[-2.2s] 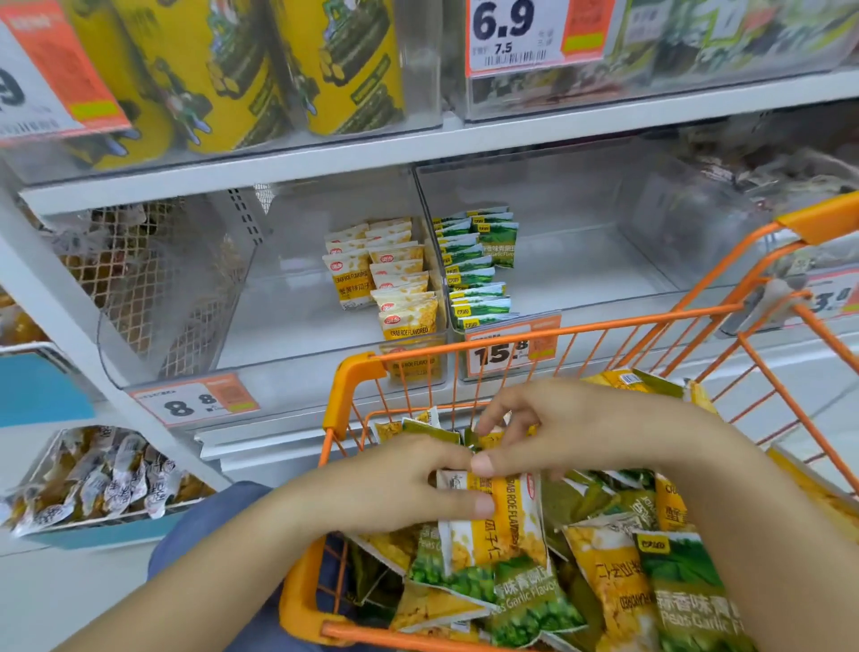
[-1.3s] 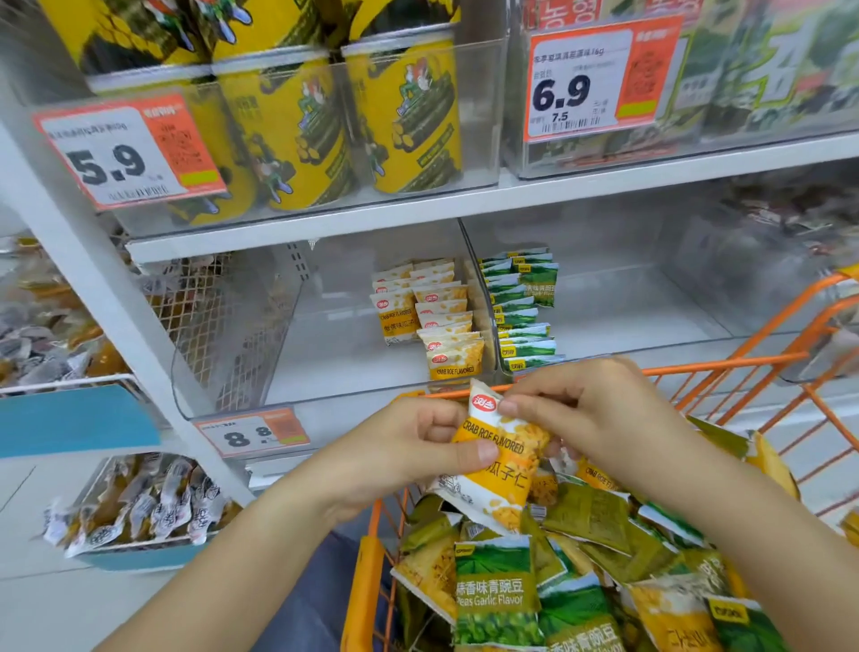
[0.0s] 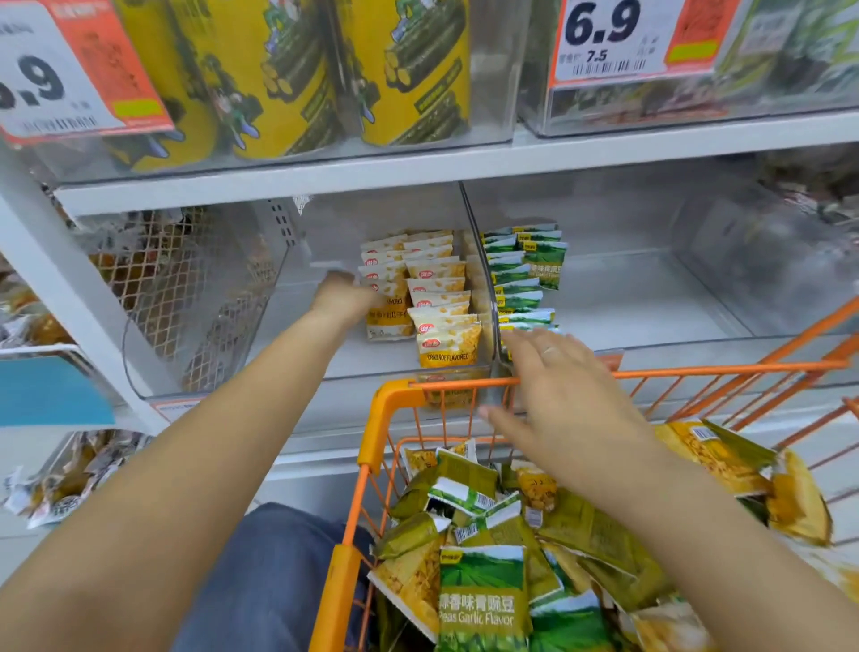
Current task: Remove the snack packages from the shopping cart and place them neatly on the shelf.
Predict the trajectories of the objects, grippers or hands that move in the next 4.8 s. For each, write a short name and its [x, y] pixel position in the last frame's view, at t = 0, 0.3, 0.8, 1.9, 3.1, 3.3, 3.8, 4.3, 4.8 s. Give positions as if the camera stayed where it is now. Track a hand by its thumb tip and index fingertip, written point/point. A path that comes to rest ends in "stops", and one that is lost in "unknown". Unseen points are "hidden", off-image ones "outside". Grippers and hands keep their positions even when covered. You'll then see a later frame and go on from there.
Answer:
green garlic pea packet: hidden hidden [440, 421] [571, 263] [553, 280] [553, 280] [553, 280] [553, 280] hidden
green garlic pea packet: [483, 598] [483, 598] [483, 598] [483, 598] [478, 614] [485, 616] [534, 496] [614, 290] [553, 285]
left hand: [385, 300]/[362, 284] [428, 395]/[436, 394] [430, 393]/[445, 414] [568, 262]/[560, 233] [517, 607]/[514, 528] [486, 635]/[488, 547] [521, 447]/[506, 451] [518, 305]/[494, 247] [511, 299]/[498, 242]
right hand: [478, 401]/[499, 324] [412, 537]/[397, 453] [454, 406]/[447, 406] [644, 346]/[635, 362] [528, 421]/[541, 438] [512, 447]/[521, 458] [520, 499]/[535, 487] [613, 296]/[628, 279] [549, 290]/[563, 266]

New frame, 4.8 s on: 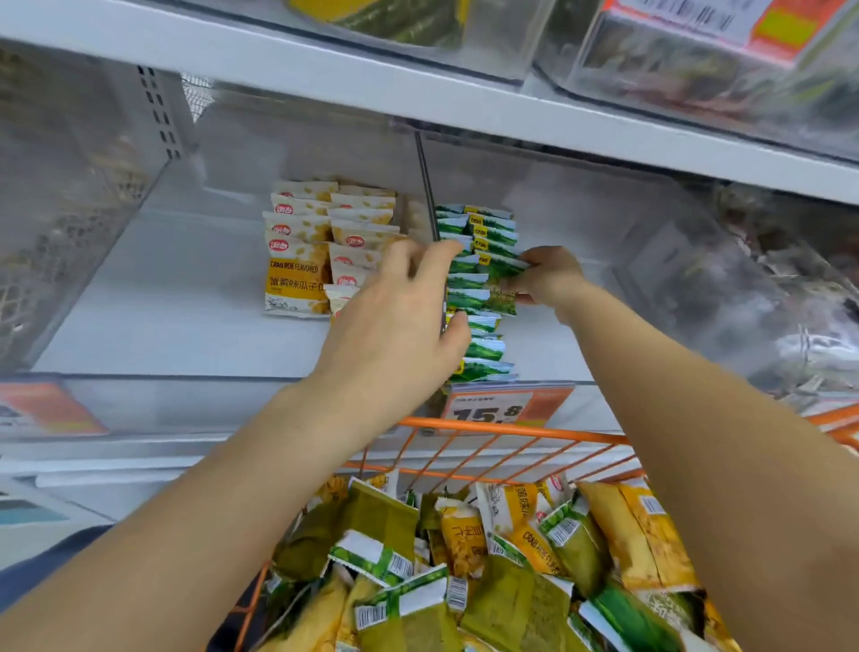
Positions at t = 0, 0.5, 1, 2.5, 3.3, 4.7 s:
green garlic pea packet: [499, 282] [507, 300] [507, 300] hidden hidden hidden
green garlic pea packet: [515, 605] [515, 605] [523, 618] [525, 299] [501, 287] [520, 322]
green garlic pea packet: [407, 618] [407, 618] [407, 618] [407, 618] [407, 618] [431, 651]
left hand: [463, 301]/[460, 225] [478, 312]/[459, 223] [538, 453]/[542, 435] [481, 341]/[473, 248] [475, 341]/[472, 255] [447, 637]/[471, 558]
right hand: [493, 287]/[512, 261] [537, 259]/[553, 224] outside/[498, 565] [533, 295]/[549, 272] [495, 296]/[533, 262] [485, 553]/[487, 532]

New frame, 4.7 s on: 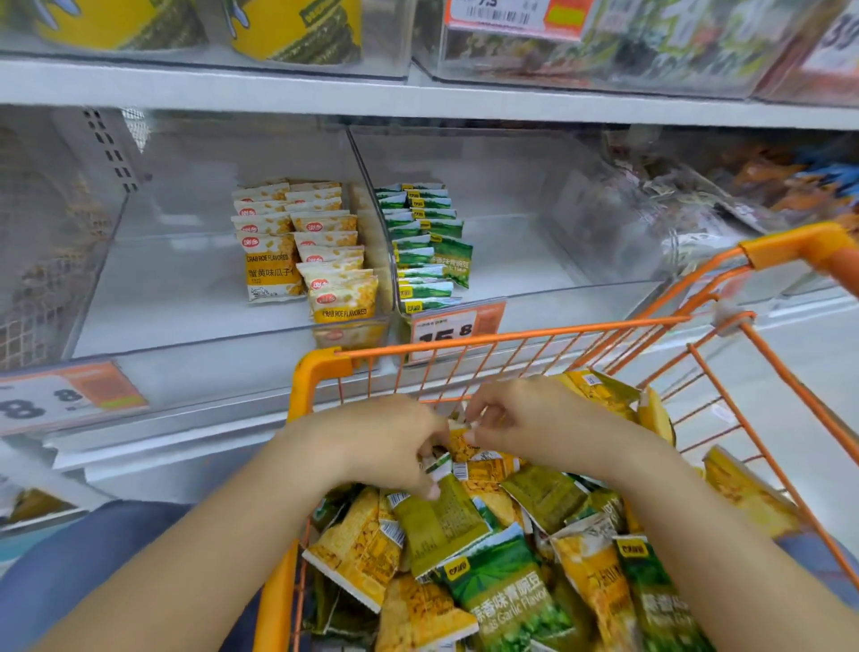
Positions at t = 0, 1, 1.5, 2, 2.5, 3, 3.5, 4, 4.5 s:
green garlic pea packet: [438, 519] [482, 335] [473, 248] [453, 264] [453, 260] stops
yellow sunflower seed packet: [595, 391] [595, 391] [595, 391] [595, 391] [595, 391] [595, 391] [572, 383] [512, 400] [381, 287]
left hand: [443, 491]/[453, 444] [491, 337]/[486, 314] [446, 301]/[421, 254] [441, 302]/[423, 252] [439, 294]/[424, 251] [439, 296]/[425, 259] [445, 322]/[433, 264] [447, 330]/[454, 293] [400, 299]/[391, 261]
right hand: [459, 428]/[460, 419] [497, 331]/[480, 310] [477, 250]/[486, 248] [450, 266]/[452, 245] [441, 272]/[460, 240] [450, 262]/[490, 211] [549, 400]/[573, 368] [522, 380]/[514, 376] [423, 259]/[409, 248]

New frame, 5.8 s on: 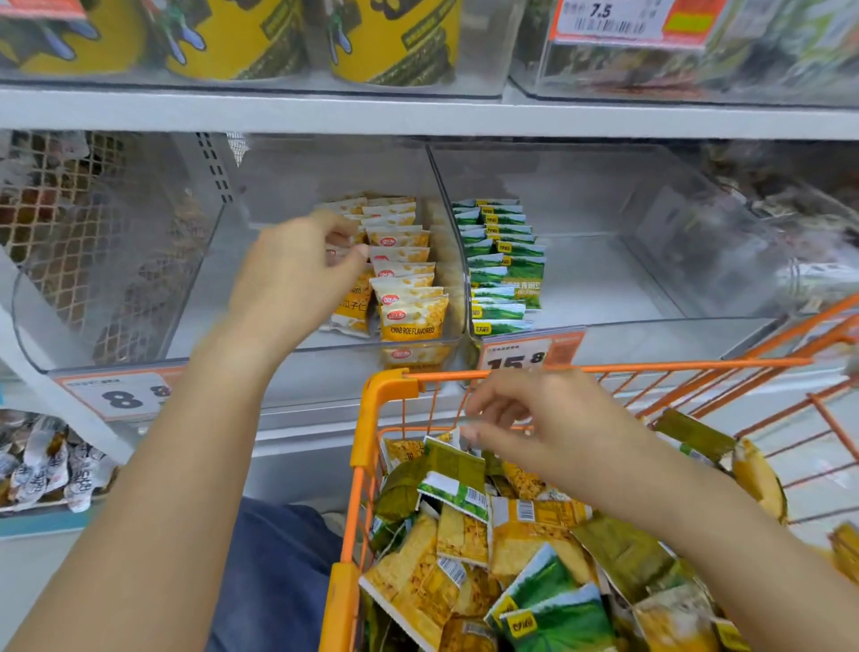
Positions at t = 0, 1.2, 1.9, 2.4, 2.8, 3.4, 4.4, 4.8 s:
green garlic pea packet: [454, 477] [553, 338] [525, 289] stops
green garlic pea packet: [678, 505] [678, 505] [678, 505] [678, 505] [678, 505] [669, 502] [533, 358] [567, 285]
left hand: [365, 243]/[356, 229] [543, 287]/[539, 292] [503, 299]/[499, 252] [497, 304]/[493, 269] [541, 311]/[528, 267] [568, 374]/[565, 364] [558, 390]/[557, 311] [496, 306]/[484, 234]
right hand: [455, 424]/[455, 406] [529, 358]/[532, 321] [520, 294]/[545, 280] [512, 291]/[562, 238] [649, 347]/[674, 343] [648, 520]/[656, 471] [523, 377]/[537, 365] [565, 284]/[576, 272]

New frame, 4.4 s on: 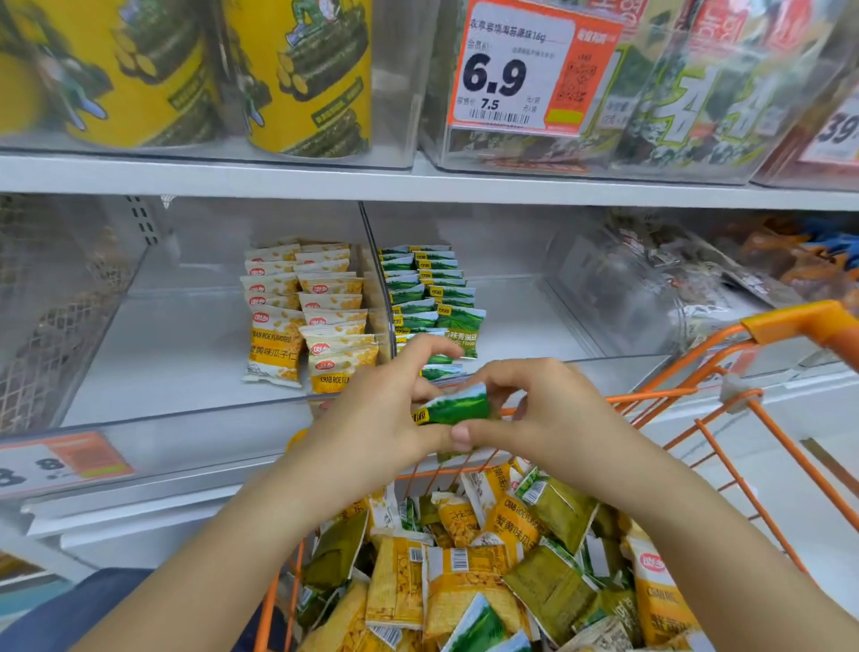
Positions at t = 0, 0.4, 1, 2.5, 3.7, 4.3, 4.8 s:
green garlic pea packet: [452, 407] [490, 329] [460, 339] [463, 344] [463, 344] hidden hidden
green garlic pea packet: [558, 505] [558, 505] [558, 505] [554, 477] [520, 322] [463, 351] [461, 342]
left hand: [477, 436]/[472, 361] [420, 354]/[408, 286] [414, 336]/[416, 310] [547, 470]/[539, 466] [446, 372]/[428, 334] [451, 390]/[429, 366] [447, 398]/[429, 369]
right hand: [444, 426]/[457, 413] [490, 328]/[500, 316] [454, 340]/[478, 315] [560, 443]/[534, 417] [516, 318]/[527, 313] [460, 352]/[470, 324] [450, 345]/[472, 305]

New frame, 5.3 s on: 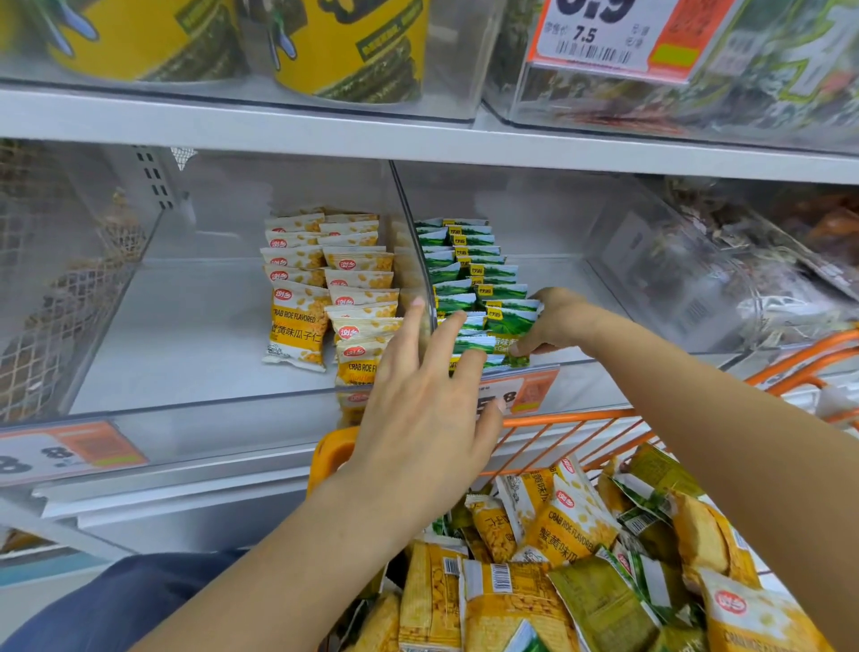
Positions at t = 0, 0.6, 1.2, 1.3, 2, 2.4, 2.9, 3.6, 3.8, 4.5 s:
green garlic pea packet: [601, 604] [601, 604] [602, 613] [601, 611] [581, 473] [548, 517] [469, 556] [511, 480] [542, 470] [616, 325]
left hand: [495, 393]/[468, 367] [493, 394]/[471, 364] [556, 494]/[558, 498] [556, 505]/[548, 503] [574, 488]/[574, 470] [566, 463]/[586, 465] [514, 482]/[530, 484] [494, 491]/[511, 489] [551, 481]/[557, 458] [513, 373]/[514, 339]
right hand: [508, 356]/[520, 318] [504, 323]/[536, 270] [593, 580]/[559, 523] [597, 599]/[556, 532] [605, 474]/[577, 443] [605, 517]/[552, 440] [526, 539]/[521, 522] [528, 480]/[525, 449] [542, 476]/[536, 461] [597, 340]/[608, 329]

